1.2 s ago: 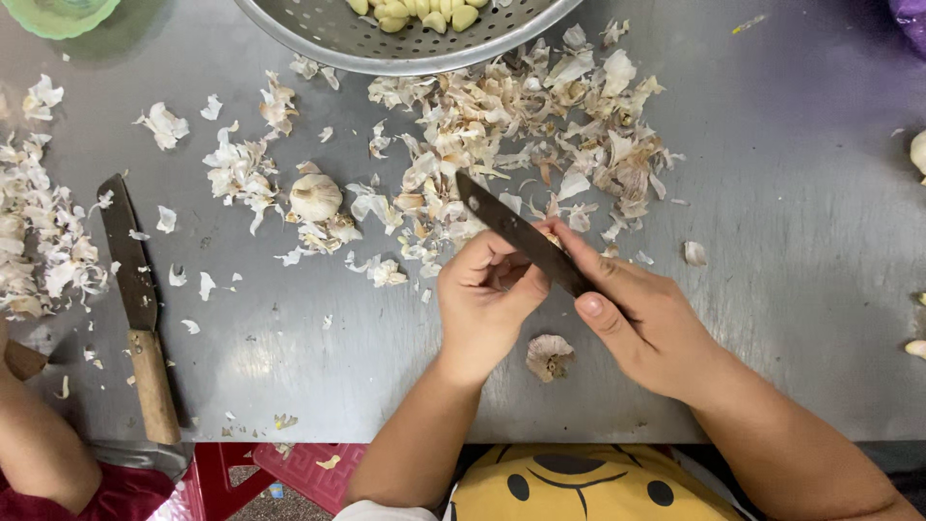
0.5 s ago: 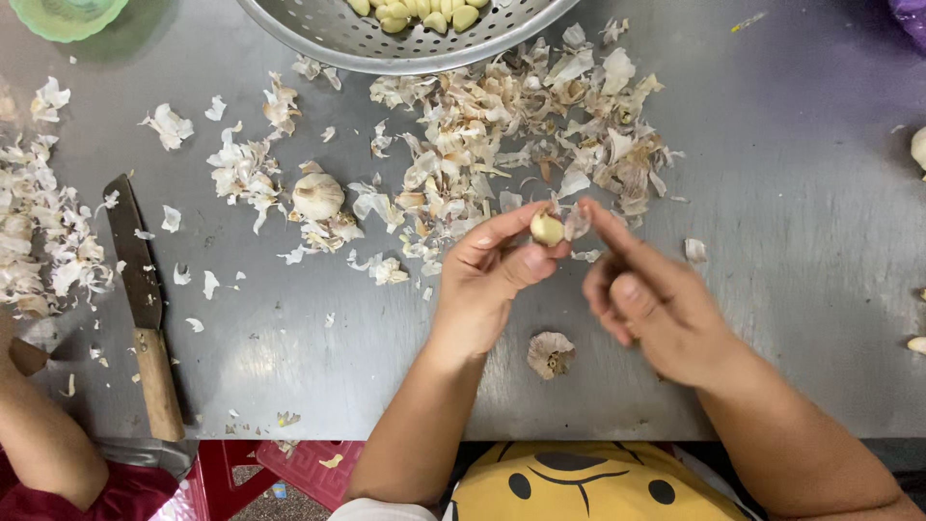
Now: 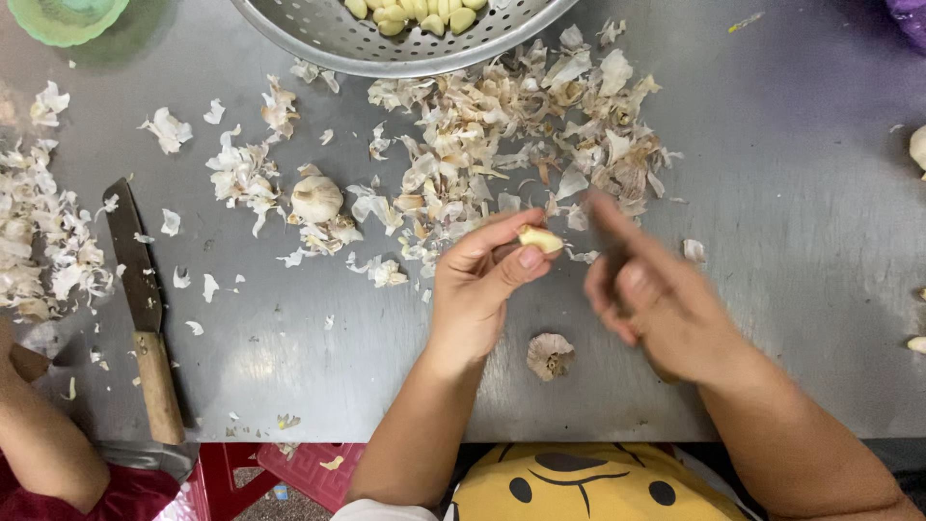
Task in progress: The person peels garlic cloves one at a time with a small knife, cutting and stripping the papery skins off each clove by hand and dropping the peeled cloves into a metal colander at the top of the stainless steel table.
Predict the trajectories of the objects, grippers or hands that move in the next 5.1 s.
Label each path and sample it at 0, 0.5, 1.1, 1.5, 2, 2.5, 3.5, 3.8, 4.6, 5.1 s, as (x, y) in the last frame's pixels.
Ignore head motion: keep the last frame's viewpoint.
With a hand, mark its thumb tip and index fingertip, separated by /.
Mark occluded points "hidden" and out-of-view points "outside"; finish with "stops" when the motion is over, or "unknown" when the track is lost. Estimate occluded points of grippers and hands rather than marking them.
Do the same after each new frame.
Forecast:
dark-bladed knife with wooden handle: (613, 258) (590, 257) (622, 253) (567, 269) (617, 234) (621, 236) (591, 273) (575, 273) (586, 267) (596, 265)
single garlic clove: (541, 240) (556, 253) (539, 245) (548, 236) (538, 234) (532, 227) (548, 254) (545, 252) (544, 261) (550, 256)
left hand: (529, 255)/(532, 220) (537, 256)/(555, 223) (548, 269)/(541, 205) (538, 254)/(531, 235) (530, 250)/(528, 229) (525, 243)/(531, 207) (541, 261)/(538, 242) (531, 259)/(532, 241) (532, 273)/(540, 237) (543, 276)/(543, 242)
right hand: (628, 269)/(595, 203) (624, 296)/(576, 241) (626, 258)/(591, 205) (594, 291)/(564, 226) (637, 252)/(590, 200) (637, 232)/(593, 229) (619, 293)/(574, 244) (604, 302)/(568, 242) (620, 289)/(563, 244) (630, 288)/(575, 230)

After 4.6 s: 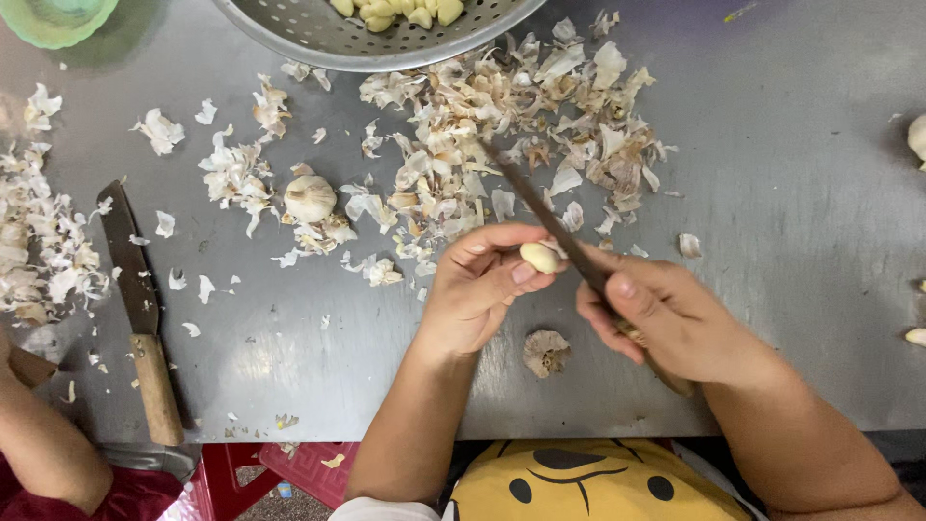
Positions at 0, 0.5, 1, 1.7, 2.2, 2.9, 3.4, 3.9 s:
dark-bladed knife with wooden handle: (582, 263) (592, 261) (602, 247) (642, 204) (643, 205) (600, 253) (578, 249) (593, 286)
single garlic clove: (540, 258) (545, 252) (532, 241) (444, 132) hidden hidden hidden hidden
partial garlic bulb: (546, 352) (546, 352) (546, 352) (546, 352) (559, 360) (564, 268) (557, 268) (574, 301)
left hand: (528, 270)/(535, 233) (539, 272)/(539, 239) (528, 266)/(513, 239) (443, 155)/(422, 142) (555, 383)/(572, 344) (552, 277)/(570, 240) (562, 264)/(549, 239) (537, 285)/(548, 279)
right hand: (616, 284)/(559, 241) (626, 284)/(570, 226) (626, 270)/(580, 213) (675, 216)/(620, 215) (677, 206)/(620, 222) (579, 272)/(566, 220) (566, 292)/(575, 244) (562, 316)/(583, 274)

